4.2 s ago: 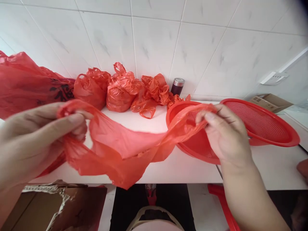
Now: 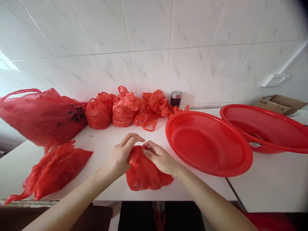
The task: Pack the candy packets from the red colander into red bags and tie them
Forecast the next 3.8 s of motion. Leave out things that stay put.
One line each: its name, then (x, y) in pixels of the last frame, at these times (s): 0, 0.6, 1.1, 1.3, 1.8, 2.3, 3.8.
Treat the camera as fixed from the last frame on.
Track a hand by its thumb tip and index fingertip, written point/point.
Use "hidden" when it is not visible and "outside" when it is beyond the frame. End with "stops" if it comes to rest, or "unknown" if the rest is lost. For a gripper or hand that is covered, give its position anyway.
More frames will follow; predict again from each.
red plastic bag: (146, 171) (144, 165) (146, 166) (146, 167) (143, 162) (149, 168) (86, 162)
left hand: (136, 150)/(145, 144) (131, 145)/(137, 146) (142, 142)/(144, 144) (145, 142)/(145, 144) (139, 140)/(136, 139) (144, 160)/(148, 157) (83, 160)/(85, 154)
right hand: (143, 150)/(141, 153) (150, 158)/(158, 158) (158, 165)/(157, 166) (157, 165)/(156, 168) (155, 173)/(162, 181) (167, 163)/(170, 171) (158, 165)/(157, 163)

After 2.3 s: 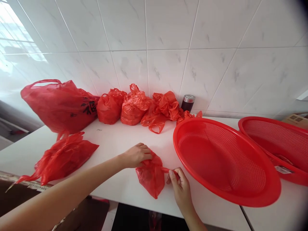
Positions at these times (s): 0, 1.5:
red plastic bag: (151, 173) (90, 155)
left hand: (146, 163)/(151, 161) (88, 153)/(90, 147)
right hand: (171, 172)/(173, 181) (161, 173)/(160, 170)

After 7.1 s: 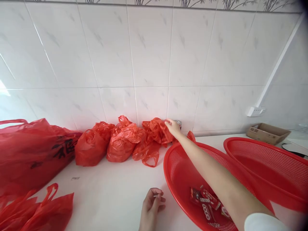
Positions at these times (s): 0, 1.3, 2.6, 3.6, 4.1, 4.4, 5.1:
red plastic bag: (160, 131) (154, 219) (162, 209) outside outside outside outside
right hand: (164, 121)/(164, 120) (161, 216)/(157, 159) (174, 188)/(174, 157) outside outside outside (210, 205)/(192, 195)

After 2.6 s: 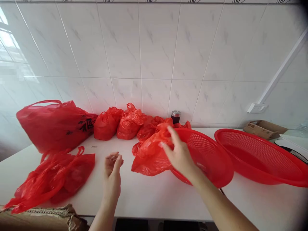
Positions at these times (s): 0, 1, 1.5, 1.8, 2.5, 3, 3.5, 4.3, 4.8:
red plastic bag: (153, 154) (146, 182) (145, 180) (148, 183) (152, 195) (152, 195) (157, 201) (158, 189) (158, 189)
dark red candy packets: (187, 169) (187, 169) (187, 169) (187, 169) (187, 169) (186, 166) (156, 177) (154, 187) (154, 187)
red candy packets: (195, 167) (195, 167) (195, 167) (195, 167) (195, 167) (195, 167) (195, 167) (195, 167) (195, 161)
left hand: (123, 156)/(120, 153) (127, 158)/(122, 151) (133, 162)/(138, 164) (138, 164)/(142, 159) (134, 179)/(137, 169) (127, 188)/(140, 170) (136, 190)/(144, 167) (133, 187)/(141, 165) (136, 187)/(140, 166)
right hand: (162, 144)/(165, 128) (162, 194)/(160, 183) (155, 213)/(150, 186) (162, 203)/(158, 184) (186, 161)/(176, 156) (190, 170)/(185, 169) (155, 180)/(157, 180) (184, 156)/(179, 148) (199, 167)/(194, 159)

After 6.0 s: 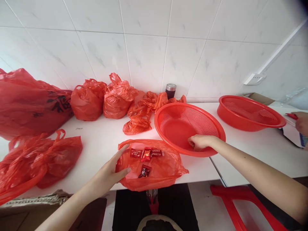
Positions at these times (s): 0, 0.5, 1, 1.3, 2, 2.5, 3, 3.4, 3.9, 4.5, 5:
red plastic bag: hidden (145, 168) (144, 169) (138, 156) (135, 175) (137, 165) (131, 155) (142, 164) (136, 161) (139, 166) (141, 166)
small candy packet: (192, 144) (137, 166) (124, 178) hidden hidden hidden hidden hidden hidden hidden hidden
right hand: (196, 150)/(195, 146) (146, 152)/(142, 142) (183, 177)/(178, 169) (185, 139)/(183, 141) (196, 127)/(190, 118) (130, 112)/(125, 97) (141, 141)/(136, 132) (137, 131)/(130, 131) (173, 129)/(176, 140) (147, 161)/(149, 156) (152, 158)/(155, 158)

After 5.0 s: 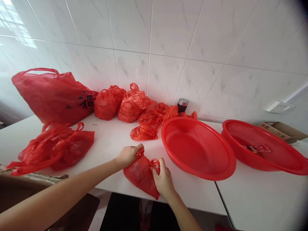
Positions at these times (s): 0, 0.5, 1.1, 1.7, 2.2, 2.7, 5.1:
red plastic bag: (141, 173) (141, 172) (139, 171) (140, 169) (138, 168) hidden (73, 153)
left hand: (139, 154)/(142, 154) (135, 153)/(137, 154) (133, 153)/(135, 153) (127, 141)/(125, 146) (134, 153)/(137, 153) unknown
right hand: (154, 167)/(156, 168) (157, 168)/(154, 170) (154, 169)/(156, 174) (159, 168)/(161, 177) (158, 160)/(157, 162) (152, 169)/(152, 168) (148, 171)/(149, 173)

